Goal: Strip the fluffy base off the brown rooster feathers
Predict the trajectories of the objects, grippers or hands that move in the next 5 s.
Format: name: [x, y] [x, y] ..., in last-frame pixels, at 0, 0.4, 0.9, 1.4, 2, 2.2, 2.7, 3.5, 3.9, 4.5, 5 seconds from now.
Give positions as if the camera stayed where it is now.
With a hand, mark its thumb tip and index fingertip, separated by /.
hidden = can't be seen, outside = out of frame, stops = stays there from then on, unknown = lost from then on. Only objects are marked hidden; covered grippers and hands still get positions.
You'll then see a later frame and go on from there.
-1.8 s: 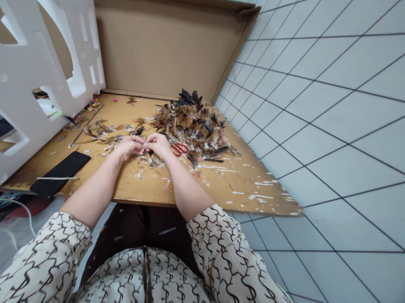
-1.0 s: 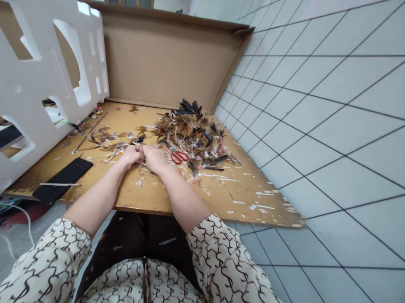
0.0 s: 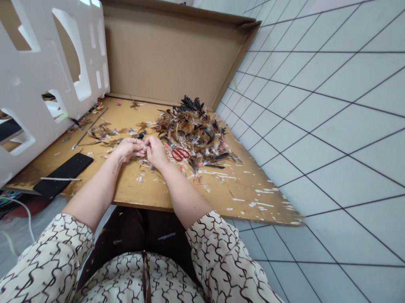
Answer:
brown rooster feather: [144, 146] [144, 146] [144, 145] [145, 146] [145, 147] [144, 147] [145, 146] [146, 146] [146, 145] [146, 141] [145, 136]

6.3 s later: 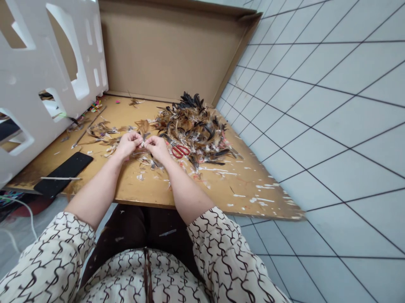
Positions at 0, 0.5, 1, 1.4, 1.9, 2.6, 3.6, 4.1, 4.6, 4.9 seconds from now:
left hand: [145, 140]/[141, 141] [150, 143]/[143, 144] [151, 145]/[146, 145] [149, 146]/[145, 145] [147, 142]/[142, 141] stops
right hand: [144, 144]/[145, 146] [144, 138]/[148, 140] [145, 139]/[152, 141] [147, 135]/[153, 139] [152, 134]/[154, 136] [144, 141]/[148, 142] stops

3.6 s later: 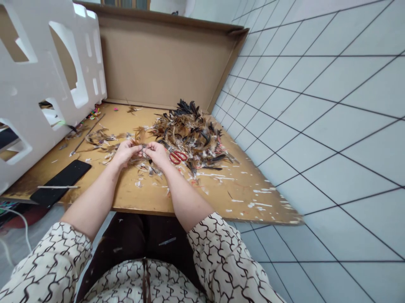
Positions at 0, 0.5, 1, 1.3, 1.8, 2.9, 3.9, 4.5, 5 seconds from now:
brown rooster feather: [141, 140] [142, 140] [140, 140] [140, 139] [141, 140] [182, 132] hidden hidden hidden
left hand: [146, 148]/[141, 145] [146, 149]/[143, 146] [146, 147]/[141, 145] [145, 148]/[141, 145] [146, 147]/[139, 147] [137, 142]/[135, 143] [143, 146]/[140, 144] [145, 152]/[143, 150] [141, 152]/[141, 149]
right hand: [142, 149]/[145, 150] [142, 149]/[145, 149] [142, 150]/[144, 150] [143, 149]/[146, 149] [142, 149]/[145, 149] [182, 134]/[184, 136] [146, 150]/[147, 152] [147, 150]/[146, 152] [160, 148]/[153, 144]

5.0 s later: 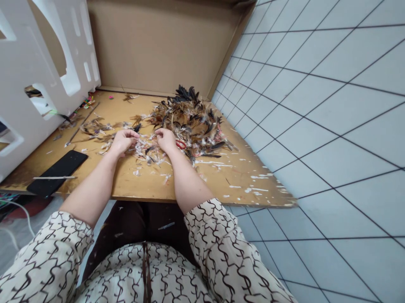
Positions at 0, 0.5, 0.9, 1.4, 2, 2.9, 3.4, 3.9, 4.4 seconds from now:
brown rooster feather: hidden hidden hidden [152, 136] [146, 139] [143, 138] [147, 135] stops
right hand: [158, 136]/[152, 133] [154, 142]/[149, 140] [155, 142]/[151, 142] [152, 141]/[148, 140] [150, 141]/[146, 141] [146, 141]/[142, 143] [150, 137]/[146, 138] [150, 132]/[151, 132] [152, 129]/[154, 130]

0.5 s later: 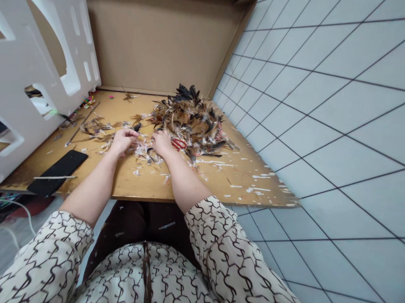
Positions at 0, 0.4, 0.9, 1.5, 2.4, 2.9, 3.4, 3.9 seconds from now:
brown rooster feather: hidden hidden [152, 136] [146, 139] [144, 138] [147, 135] stops
left hand: [137, 139]/[138, 136] [137, 139]/[138, 136] [139, 139]/[137, 136] [145, 142]/[143, 138] [141, 140]/[142, 142] [141, 138]/[142, 137] [145, 140]/[146, 138] [143, 138]/[144, 141]
right hand: [154, 141]/[149, 140] [155, 141]/[151, 141] [152, 141]/[148, 140] [150, 140]/[146, 141] [146, 140]/[142, 143] [150, 136]/[146, 138] [150, 131]/[151, 132] [152, 128]/[154, 129]

